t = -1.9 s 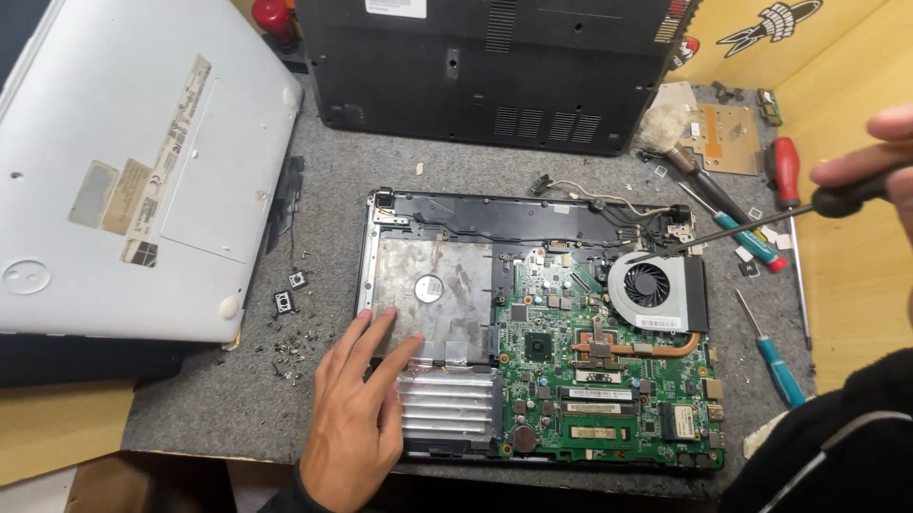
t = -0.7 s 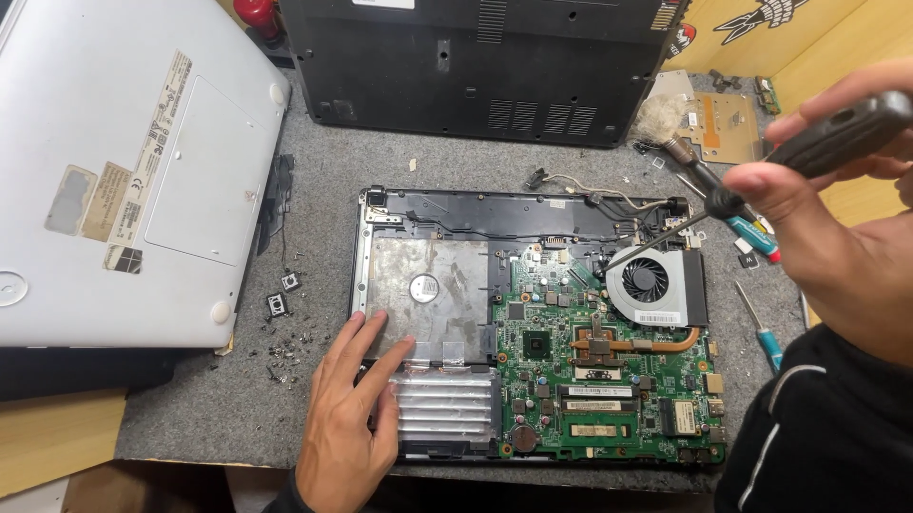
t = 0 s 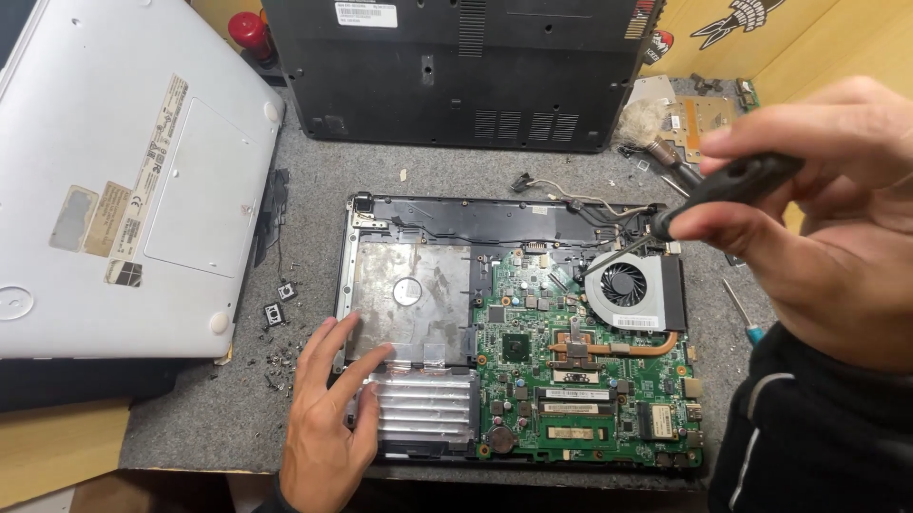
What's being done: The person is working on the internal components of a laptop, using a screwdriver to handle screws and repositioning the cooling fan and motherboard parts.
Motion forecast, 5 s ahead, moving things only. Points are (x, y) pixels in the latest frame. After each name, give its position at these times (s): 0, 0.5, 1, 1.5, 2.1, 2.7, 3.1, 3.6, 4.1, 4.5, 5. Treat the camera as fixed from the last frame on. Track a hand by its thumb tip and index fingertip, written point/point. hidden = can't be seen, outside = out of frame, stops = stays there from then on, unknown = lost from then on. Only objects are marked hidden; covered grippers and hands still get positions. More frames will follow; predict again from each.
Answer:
long black-handled screwdriver: (706, 197) (745, 222) (767, 219) (757, 188) (744, 201) (714, 200) (704, 199) (698, 187) (738, 191) (710, 168) (713, 158)
left hand: (367, 385)/(391, 345) (526, 342)/(505, 274) (748, 249)/(747, 222) (756, 228)/(752, 176) (690, 235)/(700, 219) (687, 249)/(675, 214) (686, 247)/(685, 216) (670, 245)/(678, 218) (673, 229)/(668, 254) (661, 214)/(655, 248) (669, 231)/(661, 258)
right hand: (683, 225)/(731, 152) (706, 207)/(819, 160) (773, 241)/(839, 88) (779, 199)/(804, 118) (759, 217)/(774, 160) (688, 229)/(752, 155) (688, 230)/(741, 165) (683, 223)/(701, 211) (689, 225)/(699, 176) (655, 213)/(686, 167) (651, 209)/(719, 189)

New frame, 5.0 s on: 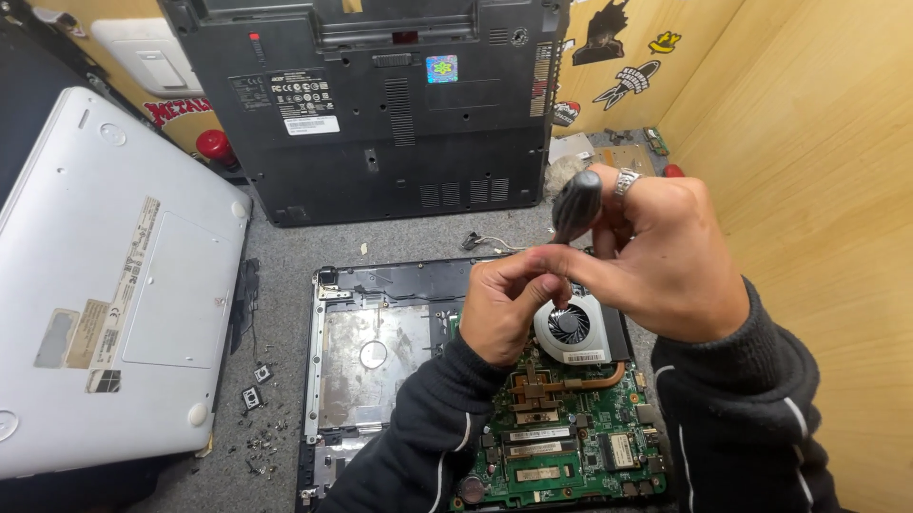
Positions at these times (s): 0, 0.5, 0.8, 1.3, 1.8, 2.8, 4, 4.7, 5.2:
long black-handled screwdriver: (573, 214) (588, 210) (845, 165) (857, 163) (770, 246) (801, 426) (819, 407) (688, 329) (644, 325)
small teal screwdriver with red cap: (708, 361) (708, 361) (708, 361) (708, 361) (708, 361) (708, 361) (708, 361) (697, 360) (728, 413)
left hand: (560, 274)/(566, 295) (578, 288)/(584, 273) (609, 368)/(599, 287) (603, 374)/(606, 296) (605, 393)/(630, 322) (607, 390)/(617, 309) (609, 384)/(619, 313) (622, 394)/(615, 316) (613, 386)/(619, 320)
right hand: (528, 262)/(573, 240) (562, 246)/(590, 241) (769, 171)/(849, 124) (786, 163)/(848, 138) (704, 288)/(738, 248) (843, 370)/outside (900, 378)/(892, 403) (682, 355)/(713, 324) (720, 401)/(733, 390)

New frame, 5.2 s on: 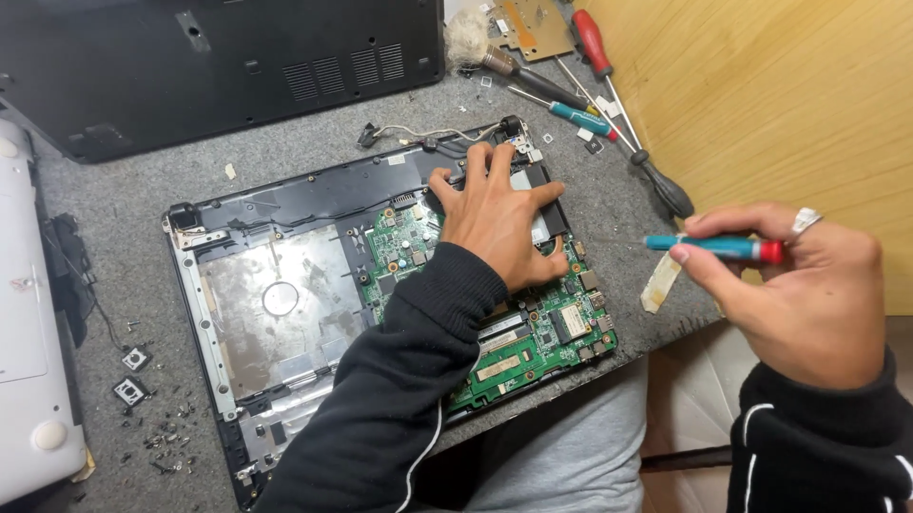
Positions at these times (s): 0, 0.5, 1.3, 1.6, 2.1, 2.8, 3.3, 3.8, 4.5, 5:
small teal screwdriver with red cap: (699, 247) (664, 200) (685, 161) (569, 194) stops
small teal screwdriver with red cap: (573, 115) (573, 115) (573, 115) (573, 115) (570, 117) (597, 162) (618, 156) (713, 173) (629, 202) (616, 214)
left hand: (564, 261)/(559, 191) (565, 265)/(559, 190) (559, 264)/(556, 188) (559, 260)/(554, 187) (571, 264)/(554, 187) (569, 264)/(554, 186) (561, 261)/(554, 170) (555, 249)/(547, 184) (554, 258)/(546, 191) (556, 262)/(546, 192)
right hand: (679, 242)/(691, 227) (649, 193)/(687, 180) (664, 158)/(692, 117) (622, 167)/(621, 139) (582, 136)/(579, 108) (586, 187)/(582, 141) (589, 163)/(592, 163) (708, 169)/(725, 159) (632, 197)/(632, 193) (636, 190)/(647, 197)

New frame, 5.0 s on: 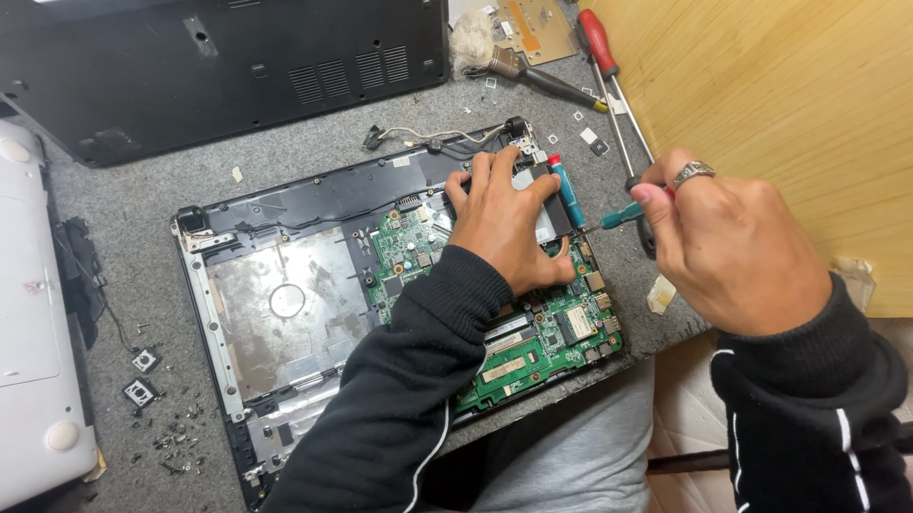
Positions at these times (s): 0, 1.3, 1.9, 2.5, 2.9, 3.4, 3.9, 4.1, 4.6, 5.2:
left hand: (562, 265)/(551, 195) (569, 266)/(552, 188) (568, 262)/(561, 178) stops
right hand: (643, 192)/(653, 199) (596, 199)/(602, 114) (630, 223)/(552, 150) (606, 195)/(601, 106) (603, 189)/(596, 117) (647, 194)/(595, 144) (627, 224)/(544, 164) (609, 180)/(615, 120) (663, 195)/(586, 150) (597, 233)/(569, 131)

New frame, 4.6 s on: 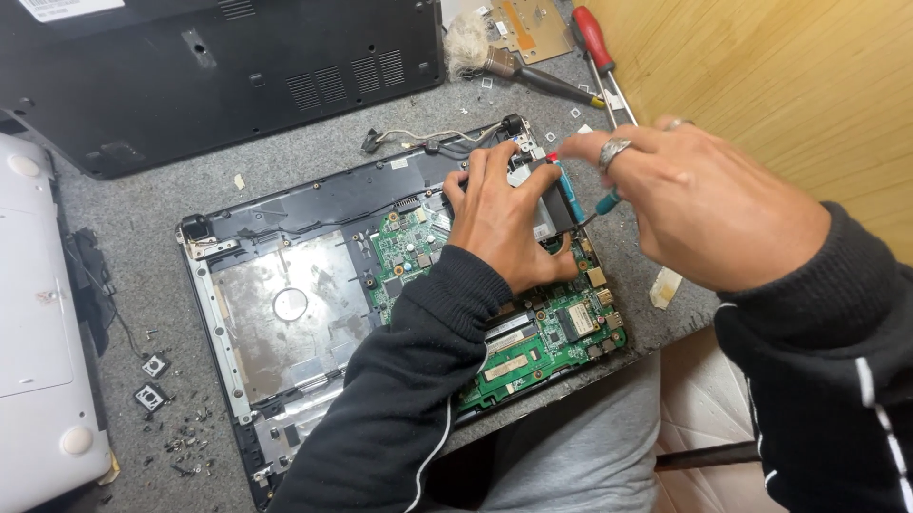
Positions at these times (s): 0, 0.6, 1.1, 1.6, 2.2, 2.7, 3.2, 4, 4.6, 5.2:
small teal screwdriver with red cap: (608, 202) (605, 196) (633, 195) (672, 268) (680, 245) (625, 181) (593, 209) (611, 222) (598, 221) (607, 234)
left hand: (566, 261)/(554, 179) (568, 265)/(554, 177) (564, 252)/(555, 179) (564, 246)/(556, 171) (565, 248)/(552, 177) (566, 250)/(550, 185) (556, 246)/(550, 187) (555, 246)/(547, 188) (553, 246)/(545, 189) (561, 248)/(552, 184)
right hand: (655, 189)/(576, 147) (590, 230)/(558, 129) (637, 199)/(615, 162) (674, 271)/(674, 263) (676, 240)/(685, 231) (613, 189)/(615, 170) (584, 213)/(576, 201) (584, 226)/(583, 222) (580, 225)/(590, 230) (581, 239)/(586, 234)

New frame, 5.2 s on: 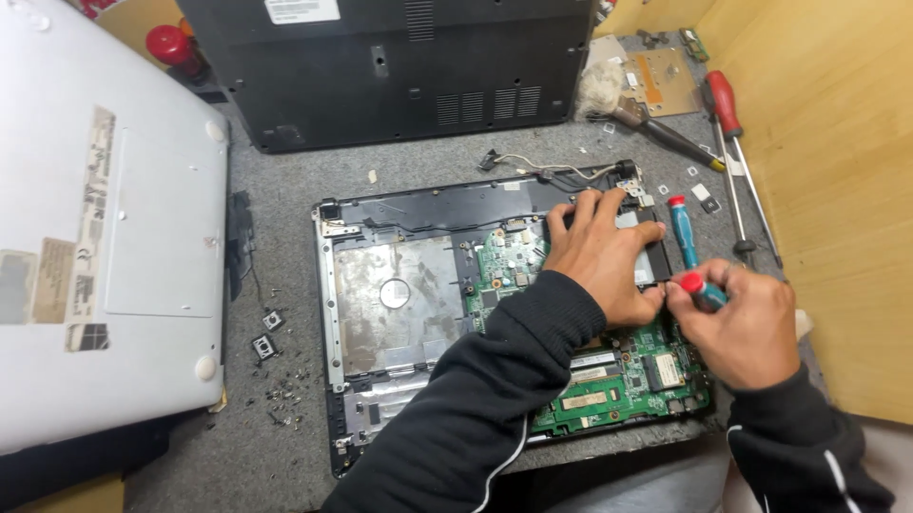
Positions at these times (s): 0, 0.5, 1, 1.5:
small teal screwdriver with red cap: (706, 292) (697, 332) (741, 320) (786, 233)
right hand: (677, 292)/(682, 288) (676, 298)/(673, 288) (699, 292)/(730, 284) (767, 239)/(793, 211)

